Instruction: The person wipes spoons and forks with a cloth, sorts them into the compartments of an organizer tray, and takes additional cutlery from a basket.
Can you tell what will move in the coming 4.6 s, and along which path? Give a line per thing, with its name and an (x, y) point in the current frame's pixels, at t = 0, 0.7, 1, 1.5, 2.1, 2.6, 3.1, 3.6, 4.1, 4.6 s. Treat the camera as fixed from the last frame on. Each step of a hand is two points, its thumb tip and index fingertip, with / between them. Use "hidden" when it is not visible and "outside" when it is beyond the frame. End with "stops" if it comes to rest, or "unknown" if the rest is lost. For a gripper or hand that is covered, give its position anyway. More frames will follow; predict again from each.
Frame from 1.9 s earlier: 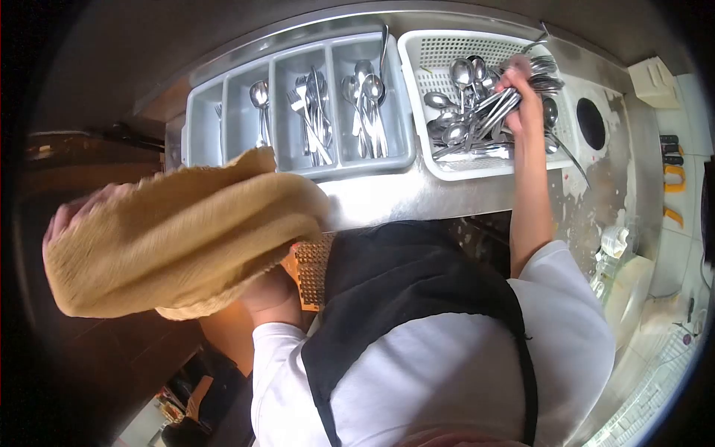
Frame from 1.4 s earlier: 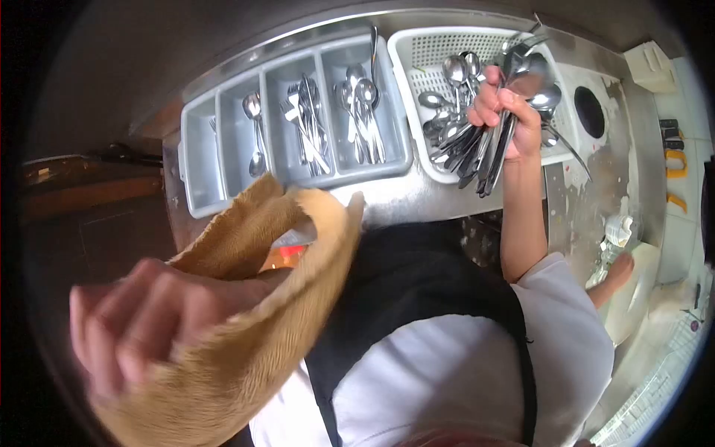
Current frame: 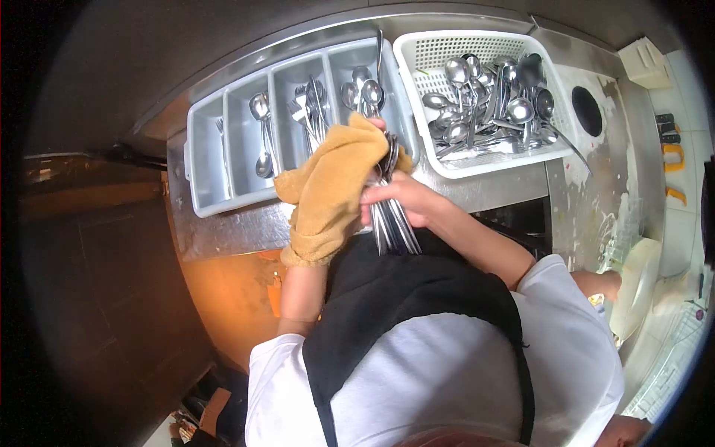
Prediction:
yellow cloth: (330, 188) (251, 189) (246, 252) (299, 236) (263, 224) (253, 213) (261, 203) (256, 209) (296, 194) (308, 200)
bunch of metal spoons and forks: (389, 196) (394, 159) (375, 174) (315, 202) (278, 225) (274, 189) (281, 186) (279, 191) (290, 187) (328, 182)
left hand: (367, 152)/(359, 133) (265, 177)/(256, 161) (257, 220)/(247, 205) (326, 191)/(316, 175) (259, 164)/(250, 150) (268, 162)/(259, 147) (281, 172)/(274, 158) (276, 167)/(269, 154) (287, 163)/(282, 151) (319, 167)/(314, 157)
right hand: (361, 198)/(358, 198) (381, 183)/(377, 174) (366, 196)/(362, 185) (318, 228)/(314, 202) (318, 148)/(300, 139) (301, 162)/(269, 172) (356, 165)/(343, 154) (322, 213)/(307, 212) (327, 169)/(313, 167) (359, 202)/(331, 193)

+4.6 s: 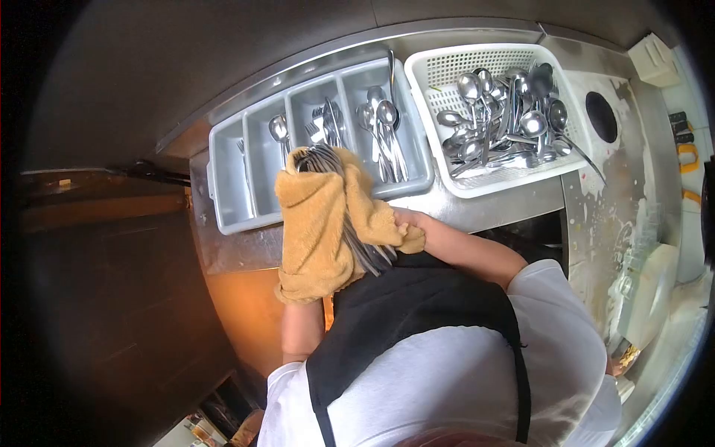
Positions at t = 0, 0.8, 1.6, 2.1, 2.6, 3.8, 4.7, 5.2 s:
yellow cloth: (326, 223) (334, 223) (342, 222) (334, 223) (317, 229) (320, 222) (328, 191) (340, 206)
bunch of metal spoons and forks: (344, 207) (354, 179) (371, 172) (372, 181) (371, 171) (370, 176) (376, 168) (407, 175)
left hand: (335, 195)/(330, 185) (336, 181)/(334, 173) (358, 184)/(357, 178) (336, 170)/(329, 162) (307, 198)/(300, 180) (291, 172)/(293, 164) (312, 131)/(320, 135) (362, 187)/(369, 170)
right hand: (375, 224)/(348, 215) (357, 240)/(343, 219) (369, 218)/(354, 206) (372, 227)/(361, 215) (374, 205)/(366, 193) (382, 218)/(374, 203) (384, 206)/(384, 190) (385, 218)/(388, 197)

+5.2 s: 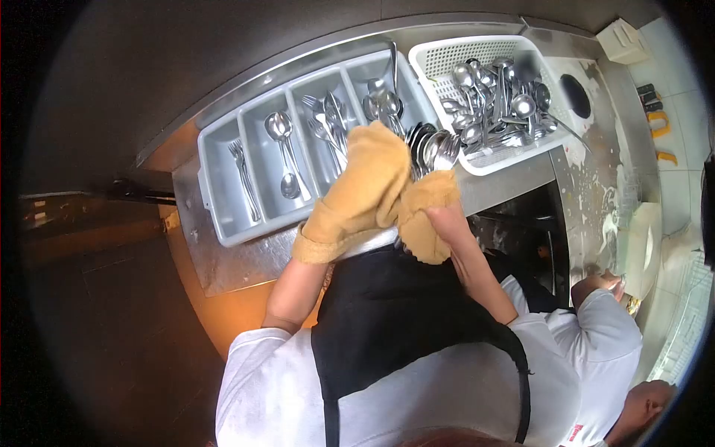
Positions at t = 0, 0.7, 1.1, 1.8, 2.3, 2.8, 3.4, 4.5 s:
yellow cloth: (374, 192) (355, 206) (364, 219) (361, 224) (350, 192) (377, 187) (336, 201) (334, 208)
bunch of metal spoons and forks: (431, 156) (431, 175) (442, 166) (433, 165) (437, 169) (428, 174) (407, 169) (395, 170)
left hand: (409, 165)/(411, 149) (361, 155)/(364, 151) (370, 193)/(377, 188) (388, 203)/(385, 188) (357, 203)/(339, 168) (399, 148)/(395, 153) (298, 147)/(314, 142) (351, 161)/(352, 160)
right hand: (415, 201)/(414, 181) (410, 214)/(408, 200) (415, 200)/(414, 189) (404, 201)/(405, 190) (409, 208)/(409, 199) (416, 218)/(418, 201) (391, 213)/(391, 199) (385, 211)/(385, 194)

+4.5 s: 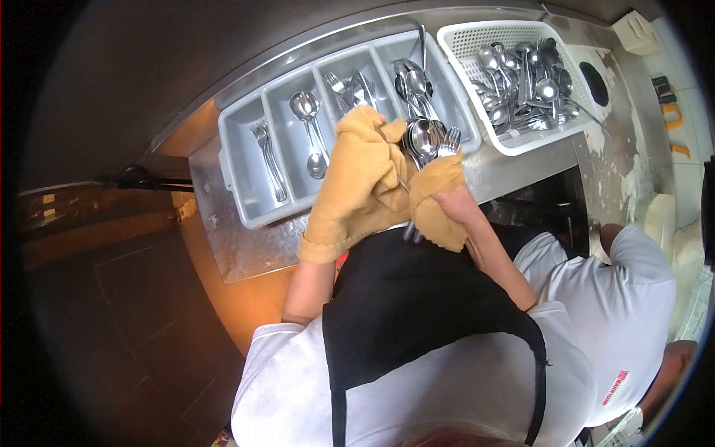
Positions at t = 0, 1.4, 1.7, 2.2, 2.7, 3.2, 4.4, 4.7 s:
yellow cloth: (371, 184) (368, 185) (361, 177) (402, 181) (399, 168) (370, 176) (339, 191) (344, 182)
bunch of metal spoons and forks: (430, 148) (418, 155) (431, 150) (469, 132) (452, 142) (458, 150) (371, 141) (408, 135)
left hand: (393, 134)/(394, 133) (383, 142)/(382, 123) (364, 136)/(361, 114) (429, 163)/(437, 134) (435, 113)/(433, 103) (393, 131)/(386, 121) (362, 149)/(351, 131) (305, 120)/(312, 113)
right hand: (421, 188)/(419, 171) (420, 198)/(419, 181) (426, 194)/(426, 177) (447, 174)/(447, 162) (446, 185)/(449, 165) (449, 196)/(451, 181) (373, 187)/(370, 167) (407, 185)/(405, 167)

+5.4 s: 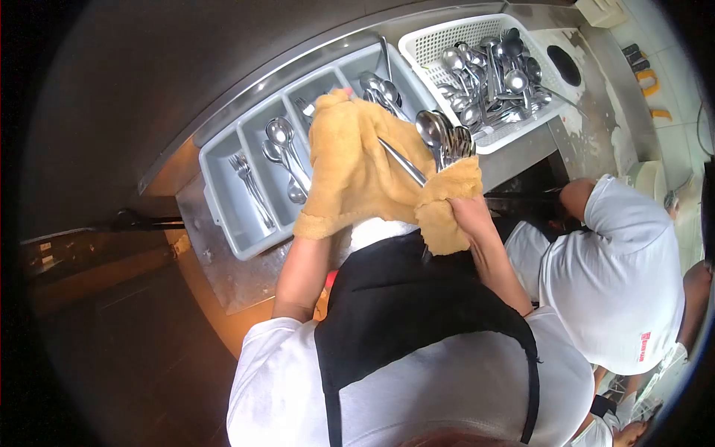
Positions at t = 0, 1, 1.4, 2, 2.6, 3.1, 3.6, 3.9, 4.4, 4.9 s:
yellow cloth: (371, 173) (389, 175) (367, 172) (359, 193) (369, 176) (384, 182) (340, 209) (337, 216) (362, 196) (348, 194)
bunch of metal spoons and forks: (447, 143) (446, 134) (449, 134) (413, 140) (444, 147) (426, 162) (382, 154) (363, 170) (419, 146) (390, 167)
small metal ladle: hidden hidden hidden hidden hidden hidden (307, 145) (283, 122) stops
left hand: (353, 113)/(355, 101) (423, 155)/(415, 149) (360, 119)/(360, 110) (355, 130)/(351, 125) (334, 106)/(337, 99) (411, 127)/(413, 126) (347, 177)/(328, 153) (339, 176)/(333, 161) (391, 183)/(386, 172) (329, 138)/(338, 133)
right hand: (436, 191)/(435, 175) (436, 175)/(431, 163) (437, 180)/(433, 165) (413, 182)/(406, 165) (433, 190)/(427, 173) (431, 199)/(421, 177) (381, 187)/(373, 179) (372, 219)/(363, 205) (415, 192)/(409, 177) (402, 215)/(394, 198)

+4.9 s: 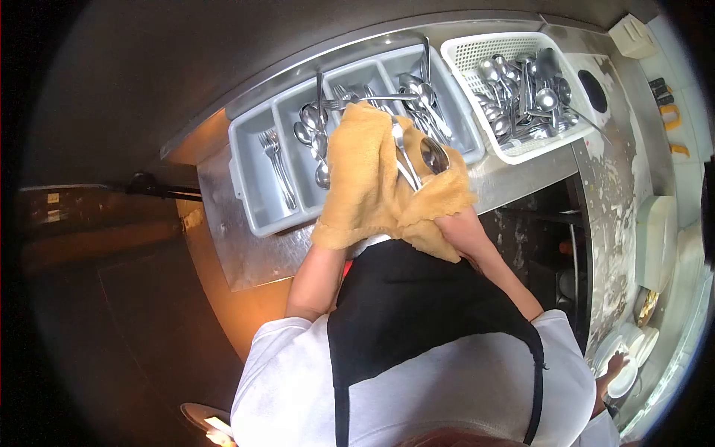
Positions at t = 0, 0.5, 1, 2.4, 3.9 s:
yellow cloth: (382, 181) (357, 204) (330, 207) (373, 187) (406, 173)
bunch of metal spoons and forks: (425, 162) (407, 134) (374, 136) (400, 148) hidden
left hand: (374, 123)/(382, 120) (329, 149)/(347, 145) (310, 157)/(324, 143) (382, 149)/(386, 141) (424, 130)/(430, 129)
right hand: (430, 210)/(424, 192) (400, 187)/(396, 177) (380, 183)/(374, 170) (410, 181)/(394, 179) (444, 198)/(432, 183)

